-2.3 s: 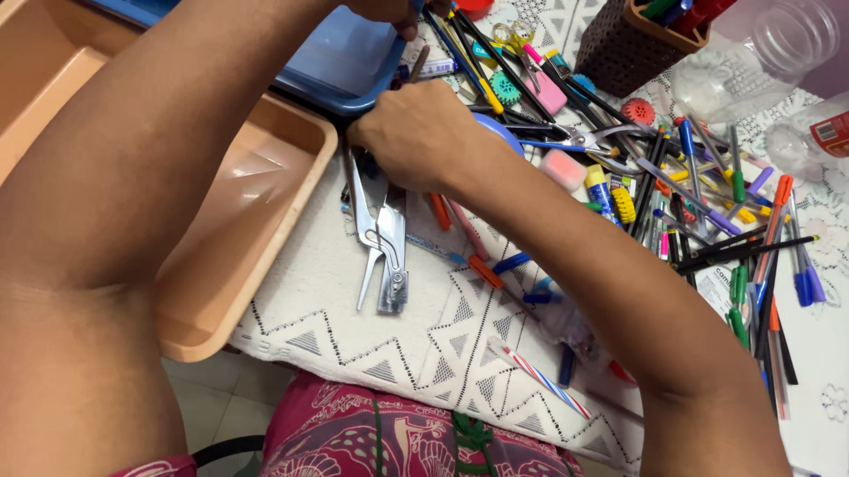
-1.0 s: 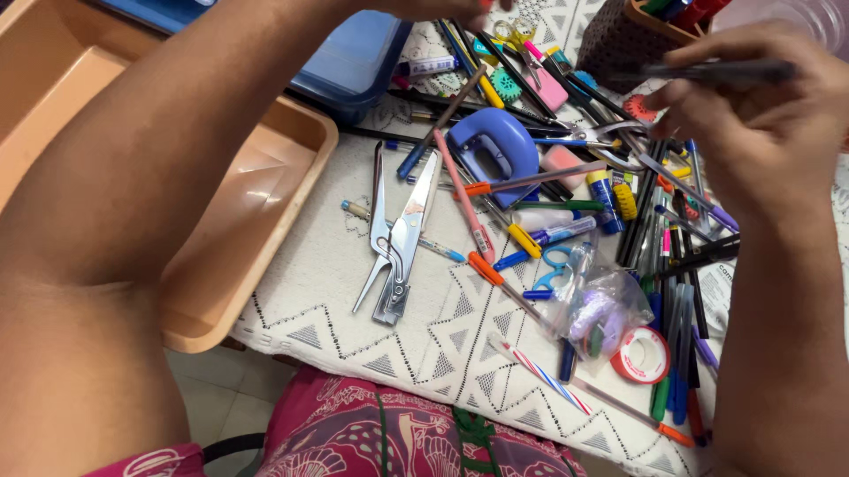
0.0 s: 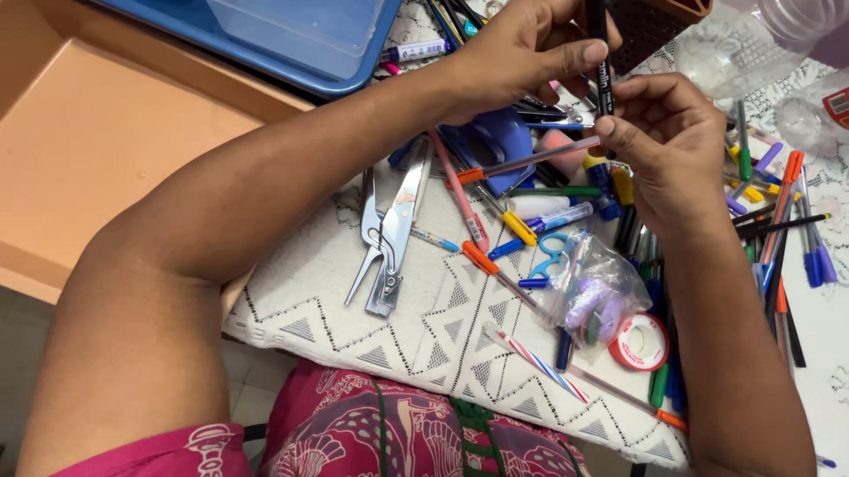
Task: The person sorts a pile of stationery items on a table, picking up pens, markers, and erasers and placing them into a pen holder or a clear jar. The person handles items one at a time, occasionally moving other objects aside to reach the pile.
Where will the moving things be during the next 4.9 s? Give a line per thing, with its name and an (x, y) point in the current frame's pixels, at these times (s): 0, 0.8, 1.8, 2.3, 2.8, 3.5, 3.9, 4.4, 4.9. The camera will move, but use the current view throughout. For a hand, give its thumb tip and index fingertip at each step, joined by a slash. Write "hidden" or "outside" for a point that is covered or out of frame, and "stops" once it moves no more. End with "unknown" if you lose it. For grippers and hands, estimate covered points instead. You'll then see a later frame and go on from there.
black marker pen: (601, 66) (612, 46) (687, 74) (668, 73) outside outside outside hidden hidden
left hand: (605, 53)/(611, 45) (593, 101)/(605, 87) (603, 79)/(612, 84) (585, 93)/(600, 61) (576, 117)/(610, 50) (577, 120)/(608, 63) (576, 121)/(608, 61) (583, 107)/(606, 62) (587, 108)/(604, 74)
right hand: (603, 119)/(618, 97) (601, 126)/(596, 111) (731, 77)/(783, 30) (732, 76)/(759, 41) outside outside outside outside outside

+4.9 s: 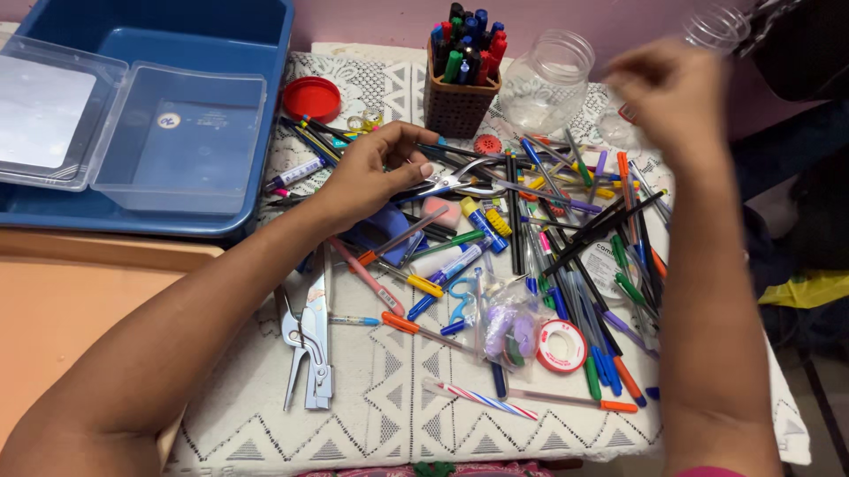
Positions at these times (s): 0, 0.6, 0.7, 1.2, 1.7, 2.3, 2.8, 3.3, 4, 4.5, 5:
red round gear-shaped eraser: (488, 144) (481, 141) (481, 142) (515, 113) (446, 137) (433, 140) (450, 119) (572, 49) (540, 114) stops
left hand: (430, 172)/(435, 143) (427, 172)/(433, 144) (428, 172)/(434, 145) (425, 166)/(429, 139) (420, 141)/(431, 126) (422, 157)/(422, 126) (426, 168)/(418, 110) (432, 173)/(421, 110) (382, 107)/(406, 107) (365, 105)/(384, 94) (365, 104)/(381, 93)
right hand: (612, 82)/(611, 65) (480, 150)/(482, 129) (479, 150)/(479, 134) (524, 103)/(517, 95) (465, 155)/(458, 126) (451, 159)/(445, 111) (463, 124)/(460, 93) (576, 46)/(585, 22) (569, 35)/(572, 25) (411, 165)/(401, 148) (416, 174)/(415, 166)

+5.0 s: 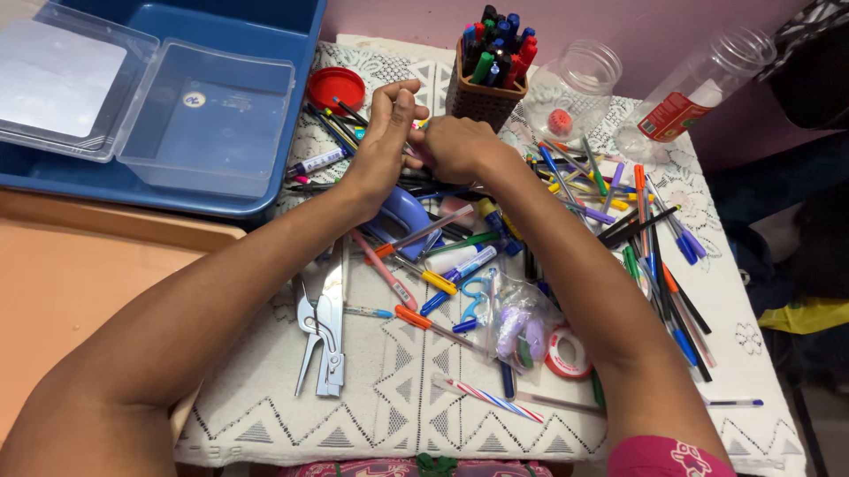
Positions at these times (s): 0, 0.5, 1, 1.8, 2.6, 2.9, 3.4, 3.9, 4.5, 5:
white eraser with pink case: (417, 148) (446, 152) (494, 152) (492, 134) (496, 133) (495, 132) (495, 143) (503, 144) (508, 143) (507, 154)
left hand: (402, 94)/(414, 85) (408, 94)/(416, 83) (490, 146)/(489, 127) (465, 106)/(473, 93) (476, 130)/(472, 101) (478, 132)/(483, 104) (482, 143)/(487, 121) (481, 130)/(495, 115) (476, 124)/(485, 106) (484, 153)/(484, 138)
right hand: (439, 170)/(438, 162) (442, 162)/(451, 131) (496, 157)/(502, 130) (518, 166)/(521, 130) (516, 166)/(518, 138) (521, 159)/(523, 130) (513, 162)/(517, 137) (519, 154)/(519, 132) (520, 154)/(520, 133) (513, 158)/(514, 135)

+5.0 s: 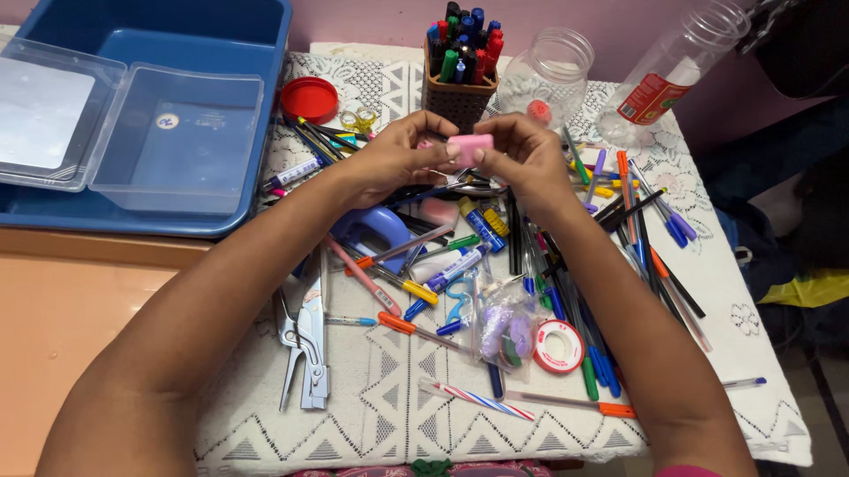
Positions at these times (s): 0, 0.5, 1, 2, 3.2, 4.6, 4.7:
left hand: (451, 151)/(451, 136) (453, 158)/(444, 123) (448, 148)/(441, 118) (451, 171)/(459, 123) (452, 158)/(451, 132) stops
right hand: (479, 153)/(479, 130) (477, 149)/(479, 128) (488, 134)/(487, 135) (473, 153)/(482, 136) (502, 117)/(498, 111) (476, 153)/(483, 130) (475, 155)/(480, 130)

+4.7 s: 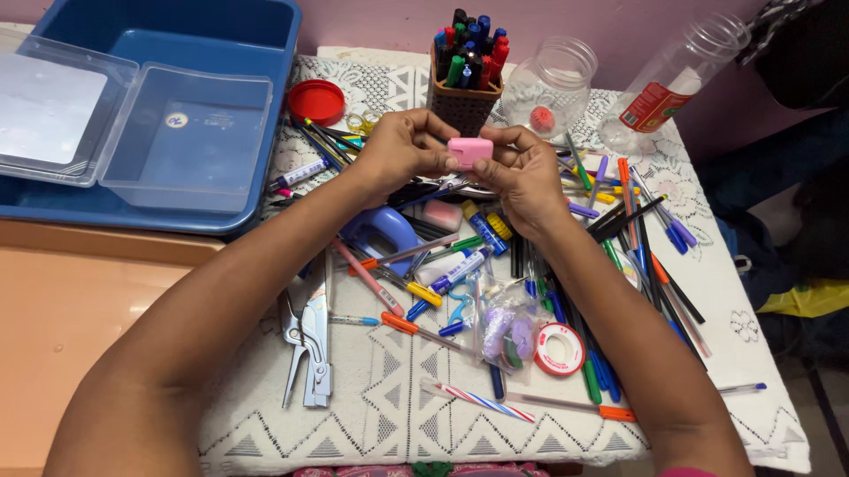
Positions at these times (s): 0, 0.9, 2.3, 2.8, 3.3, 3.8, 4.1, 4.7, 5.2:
white eraser with pink case: (470, 152) (564, 53) (515, 100) stops
orange eraser with translucent case: (443, 215) (443, 215) (443, 215) (441, 213) (476, 149) (471, 151) (463, 147) (469, 152) (472, 155)
left hand: (454, 159)/(453, 139) (461, 148)/(460, 133) (434, 106)/(429, 98) (434, 110)/(432, 106) (455, 132)/(459, 120) (459, 160)/(471, 139) (450, 147)/(470, 135) (452, 162)/(460, 129) (464, 177)/(464, 147)
right hand: (480, 159)/(485, 134) (558, 73)/(567, 38) (462, 206)/(448, 177) (452, 226)/(431, 202) (468, 178)/(482, 125) (464, 175)/(478, 130) (479, 164)/(484, 115) (474, 172)/(482, 143) (466, 172)/(475, 135)

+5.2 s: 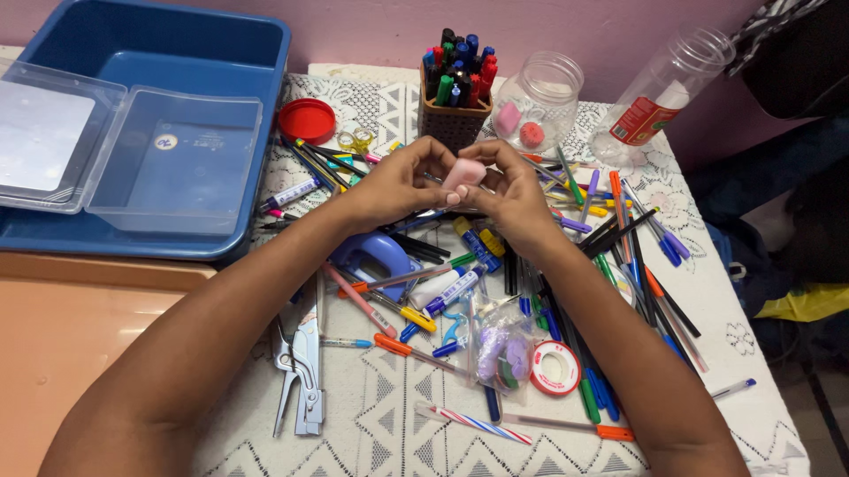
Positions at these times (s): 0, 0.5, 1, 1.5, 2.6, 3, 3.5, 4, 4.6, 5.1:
orange eraser with translucent case: (463, 176) (443, 226) (443, 225) (459, 181) (465, 176) (477, 164) (503, 140) (473, 154) (470, 159) (464, 170)
left hand: (455, 199)/(455, 168) (446, 181)/(446, 164) (426, 175)/(434, 153) (454, 193)/(449, 166) (457, 194)/(455, 163) (450, 186)/(449, 155) (441, 171)/(444, 134) (448, 178)/(449, 143) (445, 180)/(447, 141) (450, 189)/(458, 149)
right hand: (456, 193)/(465, 156) (466, 182)/(465, 172) (443, 247)/(433, 206) (463, 189)/(474, 170) (482, 172)/(488, 153) (506, 155)/(510, 144) (531, 136)/(533, 122) (503, 150)/(512, 133) (496, 162)/(500, 146) (482, 173)/(486, 155)

